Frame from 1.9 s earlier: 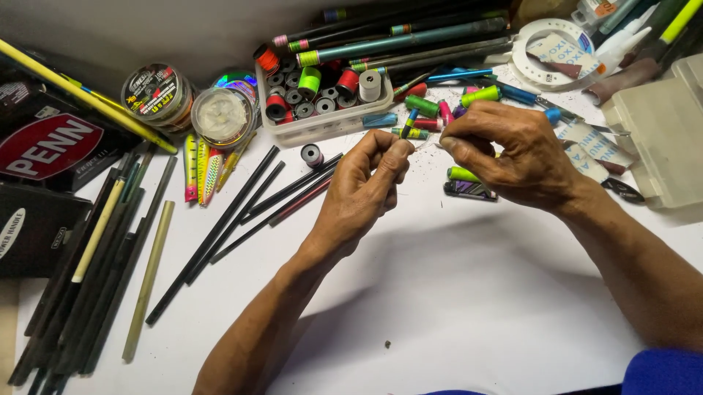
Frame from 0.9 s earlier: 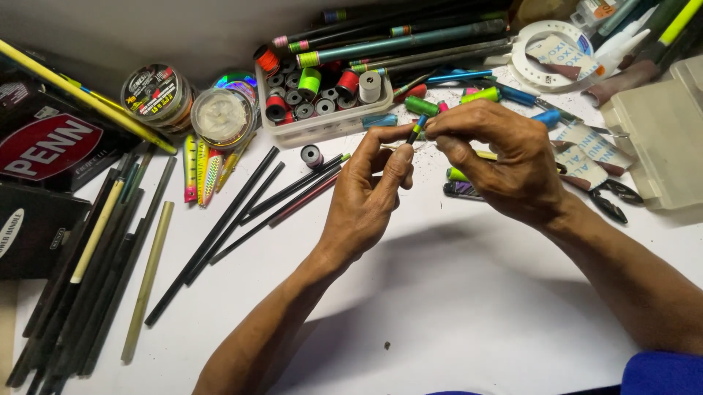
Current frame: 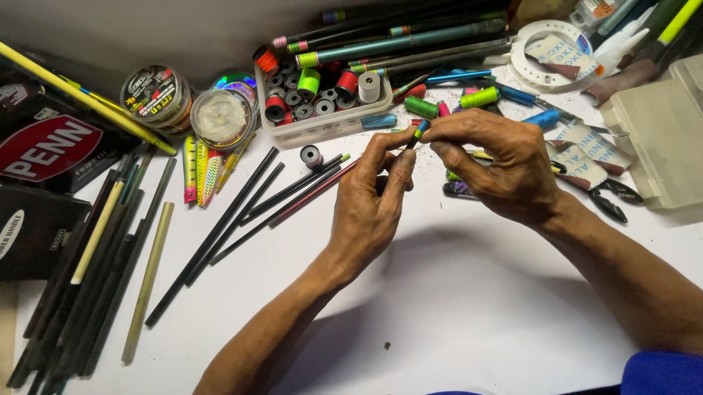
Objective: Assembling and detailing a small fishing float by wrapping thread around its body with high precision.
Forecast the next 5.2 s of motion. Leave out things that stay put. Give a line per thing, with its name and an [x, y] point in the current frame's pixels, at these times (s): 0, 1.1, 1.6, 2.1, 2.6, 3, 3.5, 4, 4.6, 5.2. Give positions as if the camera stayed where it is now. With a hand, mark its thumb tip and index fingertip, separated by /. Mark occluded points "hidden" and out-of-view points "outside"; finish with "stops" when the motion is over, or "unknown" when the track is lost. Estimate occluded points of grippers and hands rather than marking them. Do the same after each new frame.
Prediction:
left hand: [411, 157]/[417, 136] [413, 161]/[418, 139] [413, 161]/[416, 142] [410, 153]/[417, 138] [404, 150]/[403, 159] [408, 151]/[407, 165] [407, 149]/[404, 162] [410, 152]/[403, 165] [404, 147]/[419, 162] [406, 151]/[414, 146]
right hand: [435, 143]/[424, 134] [436, 144]/[427, 138] [438, 145]/[427, 139] [421, 162]/[424, 129] [437, 147]/[429, 143] stops

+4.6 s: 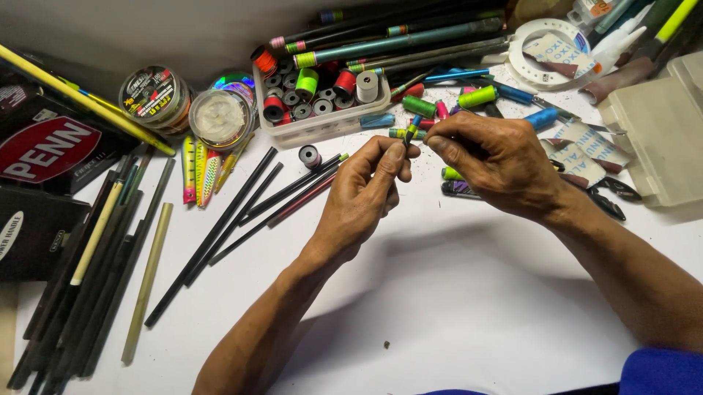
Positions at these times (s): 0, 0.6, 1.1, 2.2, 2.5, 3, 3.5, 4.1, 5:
thin black rod with blue and green thread bands: [406, 140] [407, 139] [407, 140] [404, 131] [400, 130] [403, 138] [414, 129] [414, 127] [408, 123]
neon green thread spool: [454, 173] [454, 173] [454, 173] [454, 173] [454, 173] [438, 181] stops
left hand: [401, 146]/[416, 161] [404, 150]/[411, 145] [404, 154]/[413, 127] [402, 148]/[403, 116] [406, 148]/[401, 107] [377, 130]/[404, 109] [405, 133]/[413, 112] stops
right hand: [431, 144]/[426, 138] [434, 143]/[431, 140] [429, 148]/[431, 143] [421, 154]/[416, 124] [422, 163]/[420, 150] [431, 141]/[434, 140] [420, 148]/[425, 143] [425, 138]/[425, 135] [425, 142]/[425, 128]

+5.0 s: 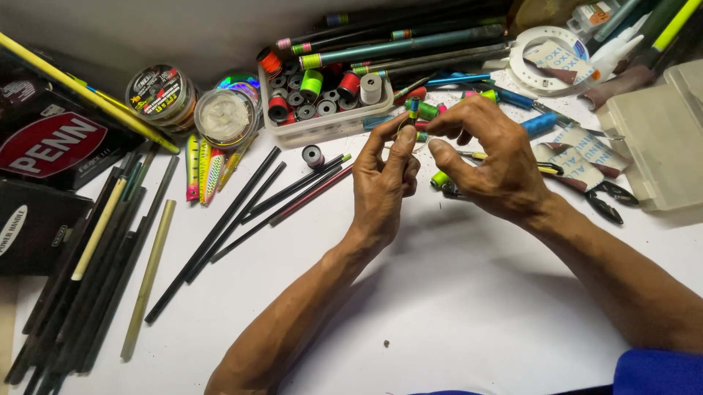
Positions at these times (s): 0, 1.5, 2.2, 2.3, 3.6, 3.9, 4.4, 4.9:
thin black rod with blue and green thread bands: [411, 123] [413, 124] [428, 136] [428, 136] [411, 130] [405, 128] [404, 137] [404, 127]
left hand: [407, 134]/[412, 116] [413, 130]/[417, 118] [428, 146]/[430, 129] [428, 146]/[431, 131] [409, 140]/[412, 120] [406, 135]/[407, 141] [402, 133]/[408, 146] [402, 134]/[401, 143]
right hand: [428, 141]/[428, 128] [425, 146]/[422, 141] [435, 133]/[442, 129] [437, 125]/[445, 124] [437, 157]/[427, 142] [443, 145]/[436, 135] [443, 144]/[434, 135] [446, 146]/[438, 131]

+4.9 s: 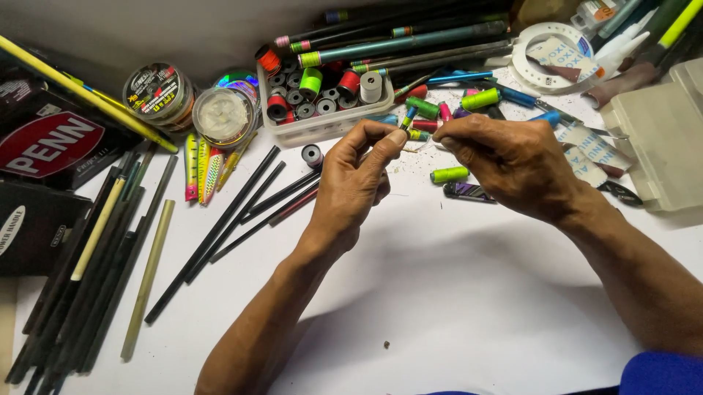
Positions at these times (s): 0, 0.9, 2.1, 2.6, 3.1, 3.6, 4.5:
thin black rod with blue and green thread bands: [403, 128] [416, 137] [406, 136] [422, 149] [395, 130] [386, 128] [393, 133]
left hand: [401, 136]/[401, 145] [413, 145]/[420, 138] [405, 145]/[407, 134] [409, 153]/[419, 146] [395, 135]/[391, 130] [387, 132]/[390, 128] [391, 133]/[392, 135]
right hand: [447, 147]/[438, 132] [457, 137]/[446, 127] [476, 121]/[467, 116] [462, 138]/[449, 132] [439, 180]/[427, 165] [446, 169]/[436, 157] [455, 146]/[442, 130]

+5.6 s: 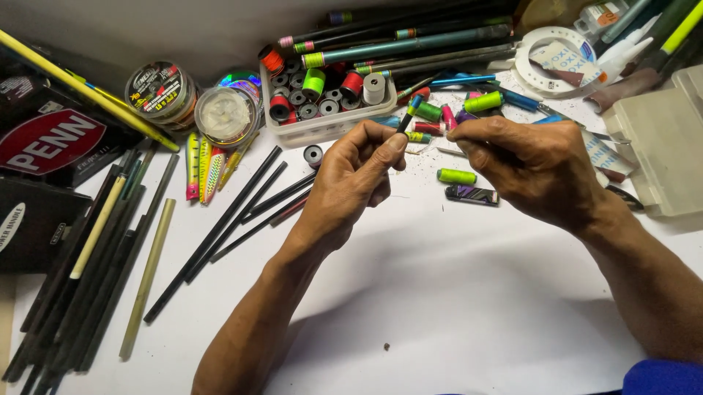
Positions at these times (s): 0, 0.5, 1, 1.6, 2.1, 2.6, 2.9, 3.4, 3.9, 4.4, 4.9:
thin black rod with blue and green thread bands: [403, 125] [405, 126] [403, 127] [405, 127] [407, 128] [409, 126] [410, 126] [411, 127] [413, 129] stops
left hand: [401, 139]/[398, 151] [399, 138]/[405, 150] [403, 140]/[397, 150] [398, 138]/[408, 149] [397, 137]/[415, 148] [408, 141]/[406, 152] [399, 136]/[419, 149] [397, 136]/[420, 153] [402, 139]/[415, 159] [406, 144]/[416, 162] [407, 145]/[410, 160]
right hand: [466, 146]/[456, 132] [463, 147]/[450, 132] [460, 164]/[449, 145] [463, 145]/[449, 133] [461, 140]/[449, 130] [461, 138]/[450, 130] [461, 138]/[452, 130] [460, 140]/[449, 131] [459, 139]/[450, 132] stops

